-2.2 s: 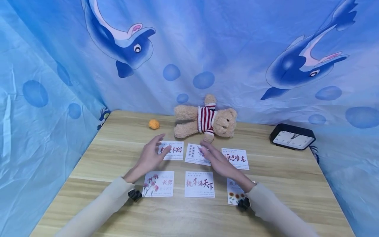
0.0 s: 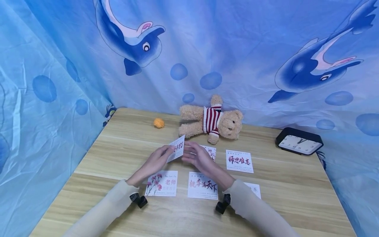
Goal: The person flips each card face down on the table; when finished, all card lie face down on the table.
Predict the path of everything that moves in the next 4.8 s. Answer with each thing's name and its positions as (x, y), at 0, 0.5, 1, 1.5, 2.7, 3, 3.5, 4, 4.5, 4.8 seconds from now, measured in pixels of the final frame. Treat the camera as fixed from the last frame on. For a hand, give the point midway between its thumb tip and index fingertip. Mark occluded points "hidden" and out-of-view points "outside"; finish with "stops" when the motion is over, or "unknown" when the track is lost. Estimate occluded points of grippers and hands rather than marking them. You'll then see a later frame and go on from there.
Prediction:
left hand: (170, 147) (171, 144) (164, 143) (158, 144) (157, 153) (157, 152) (157, 151) (160, 146) (179, 148) (186, 151)
right hand: (183, 144) (176, 149) (173, 151) (181, 149) (181, 151) (180, 151) (179, 151) (190, 147) (209, 146) (215, 150)

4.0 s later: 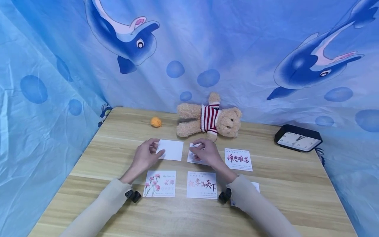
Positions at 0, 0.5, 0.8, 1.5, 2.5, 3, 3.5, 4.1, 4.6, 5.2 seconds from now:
left hand: (157, 146) (177, 148) (184, 151) (190, 154) (194, 157) (196, 157) (196, 157) (196, 157) (197, 156) (200, 153)
right hand: (188, 147) (208, 145) (214, 149) (215, 154) (215, 155) (216, 154) (215, 154) (218, 152) (212, 148) (202, 151)

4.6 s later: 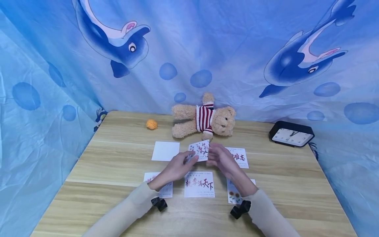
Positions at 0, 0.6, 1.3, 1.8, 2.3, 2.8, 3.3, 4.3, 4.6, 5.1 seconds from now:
left hand: (193, 155) (196, 153) (190, 151) (184, 151) (183, 155) (183, 155) (184, 155) (194, 155) (204, 156) (219, 159)
right hand: (208, 147) (198, 151) (199, 151) (207, 153) (208, 153) (207, 153) (207, 154) (222, 152) (230, 154) (241, 156)

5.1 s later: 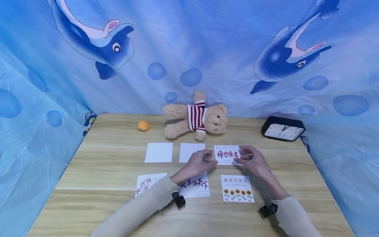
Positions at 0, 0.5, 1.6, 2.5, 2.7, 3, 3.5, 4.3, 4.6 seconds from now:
left hand: (212, 158) (216, 156) (221, 159) (224, 155) (225, 153) (221, 153) (214, 148) (210, 154) (210, 154)
right hand: (235, 154) (238, 154) (241, 150) (229, 151) (225, 152) (224, 152) (228, 152) (234, 152) (234, 153)

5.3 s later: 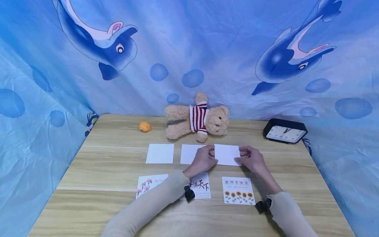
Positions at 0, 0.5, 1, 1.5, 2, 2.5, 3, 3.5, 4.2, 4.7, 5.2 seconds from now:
white card with pink carnations: (152, 188) (152, 188) (152, 188) (152, 188) (152, 188) (152, 188) (152, 188) (153, 187) (156, 181) stops
left hand: (213, 155) (214, 155) (215, 154) (197, 157) (163, 163) (141, 169) (135, 175) (138, 176) (147, 182) (152, 179) (155, 178)
right hand: (236, 155) (236, 155) (235, 155) (221, 155) (192, 172) (170, 184) (164, 184) (164, 183) (167, 173) (163, 175) (156, 184)

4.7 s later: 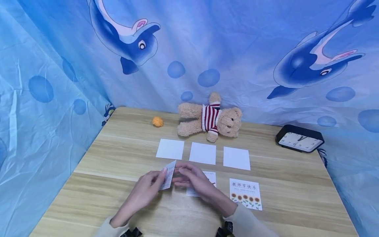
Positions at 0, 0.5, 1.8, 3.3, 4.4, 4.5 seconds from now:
left hand: (162, 173) (164, 171) (152, 167) (151, 174) (157, 172) (160, 172)
right hand: (172, 170) (165, 178) (178, 169) (174, 174) (187, 168) (191, 167)

